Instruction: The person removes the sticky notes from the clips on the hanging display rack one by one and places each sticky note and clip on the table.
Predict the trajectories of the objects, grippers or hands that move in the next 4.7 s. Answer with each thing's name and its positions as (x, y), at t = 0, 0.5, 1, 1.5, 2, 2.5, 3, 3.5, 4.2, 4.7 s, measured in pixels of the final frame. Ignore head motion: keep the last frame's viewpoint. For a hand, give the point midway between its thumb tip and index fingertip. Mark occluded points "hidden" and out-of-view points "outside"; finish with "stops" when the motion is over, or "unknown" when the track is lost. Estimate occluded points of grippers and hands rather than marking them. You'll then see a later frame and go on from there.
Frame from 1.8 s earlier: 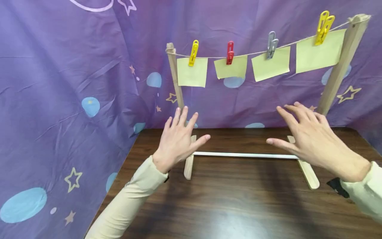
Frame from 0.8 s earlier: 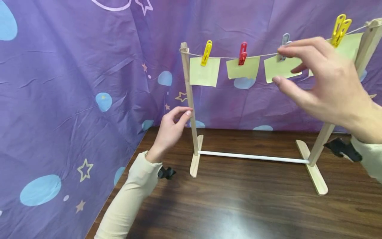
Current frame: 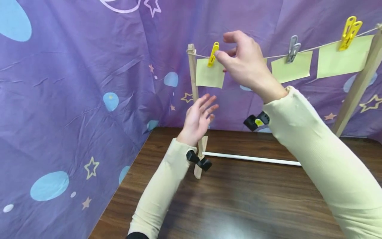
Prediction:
yellow plastic clip: (213, 54) (213, 54) (212, 55) (212, 56) (212, 56) (211, 56) (211, 54) (212, 52) (214, 48) (220, 45)
left hand: (213, 97) (215, 86) stops
right hand: (224, 46) (218, 47) (216, 48) (215, 51) (214, 54) (213, 52) (213, 49) (214, 45) (217, 41) (223, 40)

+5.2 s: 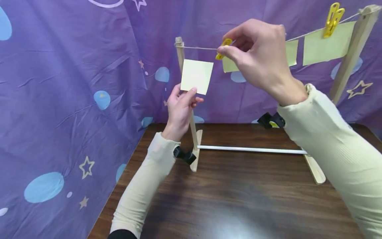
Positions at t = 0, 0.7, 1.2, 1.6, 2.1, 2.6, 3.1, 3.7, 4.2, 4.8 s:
pale yellow sticky note: (196, 76) (203, 94) (202, 107) (205, 123) (213, 133) (215, 135) (215, 140) (214, 150) (213, 157) (212, 159)
yellow plastic clip: (224, 49) (261, 63) (279, 85) (293, 104) (303, 123) (313, 130) (335, 130) (305, 144) (296, 151) (291, 160)
left hand: (200, 87) (200, 103) (200, 116) (204, 128) (212, 137) (214, 141) (212, 143) (210, 149) (211, 155) (211, 162)
right hand: (227, 46) (263, 67) (287, 86) (300, 107) (312, 127) (325, 134) (340, 138) (309, 149) (302, 156) (297, 165)

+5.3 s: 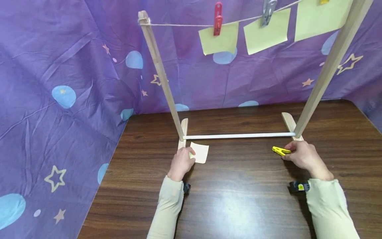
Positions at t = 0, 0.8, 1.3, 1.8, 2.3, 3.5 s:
left hand: (199, 156) (199, 157) (198, 154) (194, 139) (191, 115) (216, 50)
right hand: (286, 153) (288, 150) (294, 142) (285, 130) (265, 89) (216, 19)

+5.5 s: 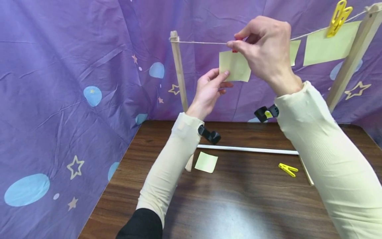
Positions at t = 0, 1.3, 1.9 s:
pale yellow sticky note: (235, 66) (236, 69) (240, 72)
red plastic clip: (237, 44) (243, 37) (252, 39)
right hand: (236, 41) (243, 39) (251, 42)

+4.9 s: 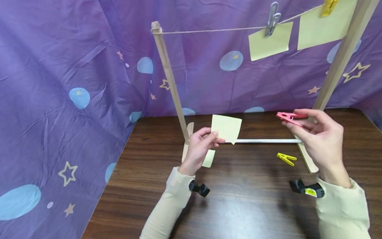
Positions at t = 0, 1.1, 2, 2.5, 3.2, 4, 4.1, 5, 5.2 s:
pale yellow sticky note: (226, 128) (236, 139) (232, 142) (235, 151) (235, 158) stops
red plastic clip: (291, 118) (292, 125) (292, 129) (291, 130) (274, 147) (269, 154) (268, 155) (267, 157) (266, 158)
left hand: (222, 132) (233, 143) (228, 145) (229, 150) (232, 160) (234, 161) (234, 161) (245, 171) (244, 170)
right hand: (294, 119) (295, 125) (298, 130) (296, 131) (278, 149) (272, 155) (272, 156) (271, 158) (271, 160)

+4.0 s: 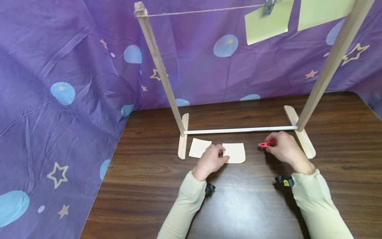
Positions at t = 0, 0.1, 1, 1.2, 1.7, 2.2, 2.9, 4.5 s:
left hand: (231, 153) (231, 152) (242, 162) (241, 161) (239, 161) (240, 162) (240, 162) (244, 62)
right hand: (270, 145) (269, 146) (268, 148) (268, 149) (269, 151) (269, 152) (269, 149) outside

